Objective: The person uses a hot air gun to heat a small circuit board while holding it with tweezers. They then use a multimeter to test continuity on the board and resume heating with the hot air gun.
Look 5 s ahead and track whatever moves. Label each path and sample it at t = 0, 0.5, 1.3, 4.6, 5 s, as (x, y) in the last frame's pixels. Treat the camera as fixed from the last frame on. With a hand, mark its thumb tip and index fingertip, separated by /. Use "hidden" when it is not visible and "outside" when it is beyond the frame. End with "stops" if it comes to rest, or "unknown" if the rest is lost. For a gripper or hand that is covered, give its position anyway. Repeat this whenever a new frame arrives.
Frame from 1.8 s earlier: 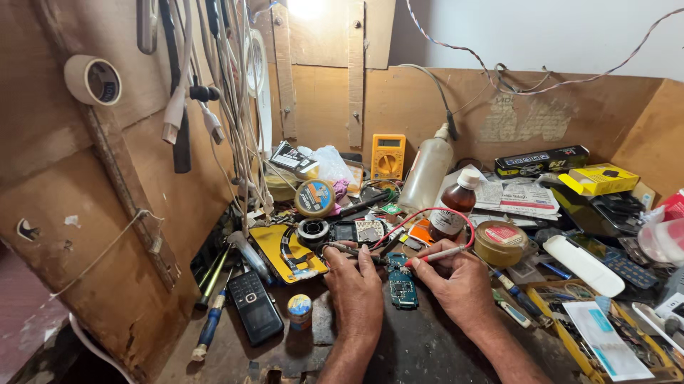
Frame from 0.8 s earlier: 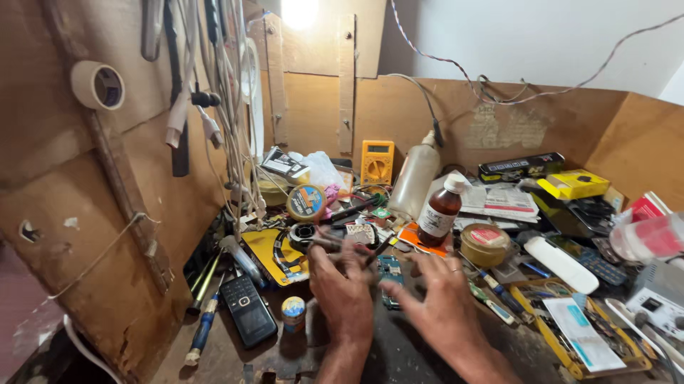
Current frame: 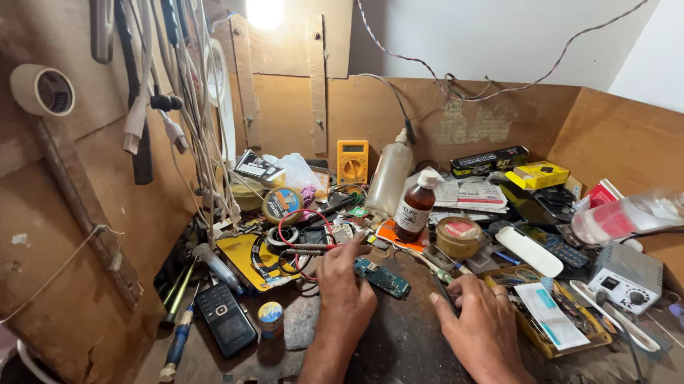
black tweezers: (446, 293) (456, 284) hidden (426, 240) (429, 250)
left hand: (355, 280)/(362, 236) (376, 290)/(357, 247) (346, 286)/(349, 250) outside outside
right hand: (436, 297)/(454, 292) (449, 285)/(459, 284) (421, 254)/(429, 256) stops

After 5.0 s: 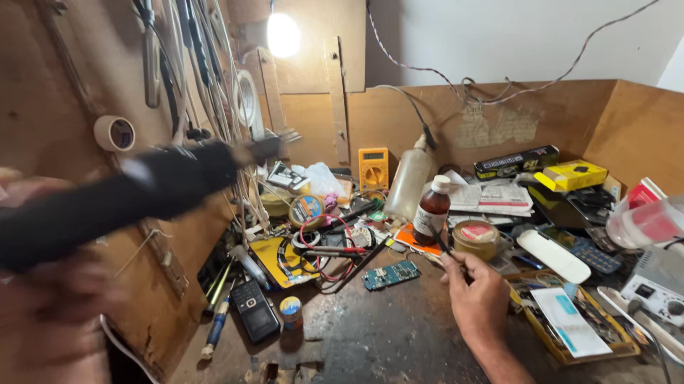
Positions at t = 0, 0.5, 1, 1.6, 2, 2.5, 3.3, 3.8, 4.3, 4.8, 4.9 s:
hot air gun with red hose: (150, 187) (285, 220) (346, 210) (367, 208) (370, 211) (368, 213) (372, 213) (362, 212) (374, 211) stops
black tweezers: (449, 254) (449, 267) (460, 274) (458, 302) (455, 301) (456, 299) (461, 303) (455, 301) (449, 295) (457, 290) (459, 292)
left hand: (14, 170)/(74, 166) (247, 192)/(280, 206) (352, 164)/(359, 197) (380, 167)/(382, 199) (388, 173)/(388, 205) (385, 175)/(384, 206) (387, 174)/(390, 204) (379, 172)/(382, 200) (388, 174)/(389, 199) stops
right hand: (445, 258)/(448, 255) (443, 266)/(446, 258) (449, 268)/(449, 271) (439, 292)/(439, 291) (434, 293)/(437, 285) (437, 292)/(438, 286) (442, 294)/(443, 292) (437, 293)/(438, 291) (430, 289)/(433, 286) (442, 283)/(443, 282) (441, 283)/(443, 282)

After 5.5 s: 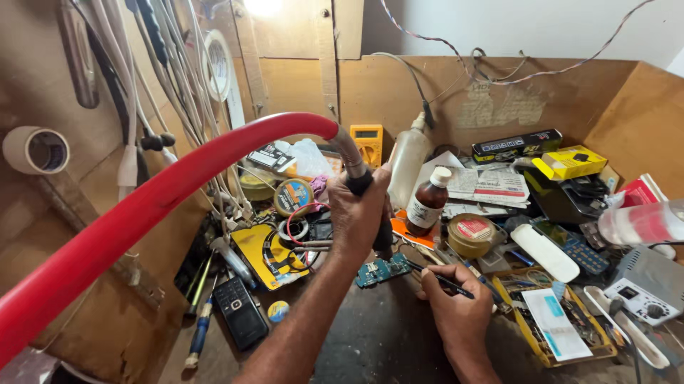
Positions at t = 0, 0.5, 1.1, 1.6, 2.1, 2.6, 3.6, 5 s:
hot air gun with red hose: (369, 204) (359, 204) (349, 202) (364, 208) (378, 206) (383, 206) (382, 206) (373, 205)
black tweezers: (442, 279) (442, 278) (419, 290) (438, 277) (453, 284) (452, 284) (453, 287) (447, 291)
left hand: (387, 167)/(384, 193) (378, 167)/(375, 195) (368, 162)/(363, 188) (382, 168)/(379, 195) (396, 168)/(391, 196) (403, 169)/(398, 197) (401, 169)/(397, 197) (390, 168)/(387, 194)
right hand: (426, 272)/(426, 269) (427, 270)/(427, 268) (400, 283)/(401, 274) (423, 274)/(423, 269) (436, 277)/(437, 274) (434, 276)/(436, 275) (432, 278)/(433, 279) (427, 283)/(431, 285)

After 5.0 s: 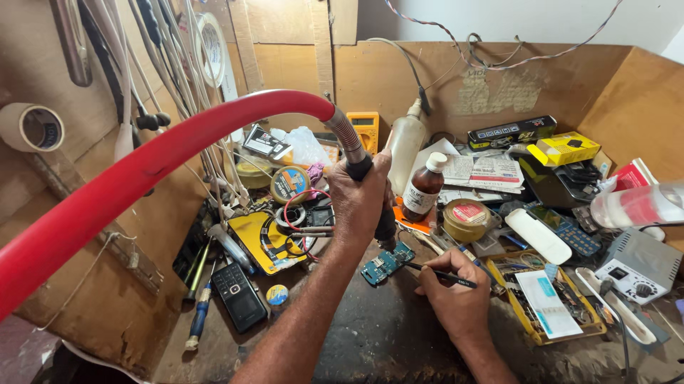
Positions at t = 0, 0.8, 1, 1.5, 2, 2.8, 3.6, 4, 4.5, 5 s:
hot air gun with red hose: (370, 191) (366, 191) (372, 192) (379, 192) (380, 190) (378, 191) (387, 189) (377, 188) (369, 185) (374, 183)
left hand: (386, 153)/(383, 180) (384, 154)/(381, 181) (389, 154)/(385, 182) (397, 155)/(393, 184) (400, 154)/(396, 183) (400, 156)/(395, 184) (407, 155)/(402, 182) (398, 153)/(394, 181) (388, 151)/(385, 178) (395, 149)/(390, 176)
right hand: (423, 268)/(426, 270) (432, 262)/(434, 263) (433, 263)/(435, 263) (434, 259)/(435, 257) (430, 271)/(432, 271) (430, 271)/(432, 270) (433, 270)/(436, 270) (430, 267)/(432, 267) (424, 266)/(425, 263) (424, 266)/(424, 263)

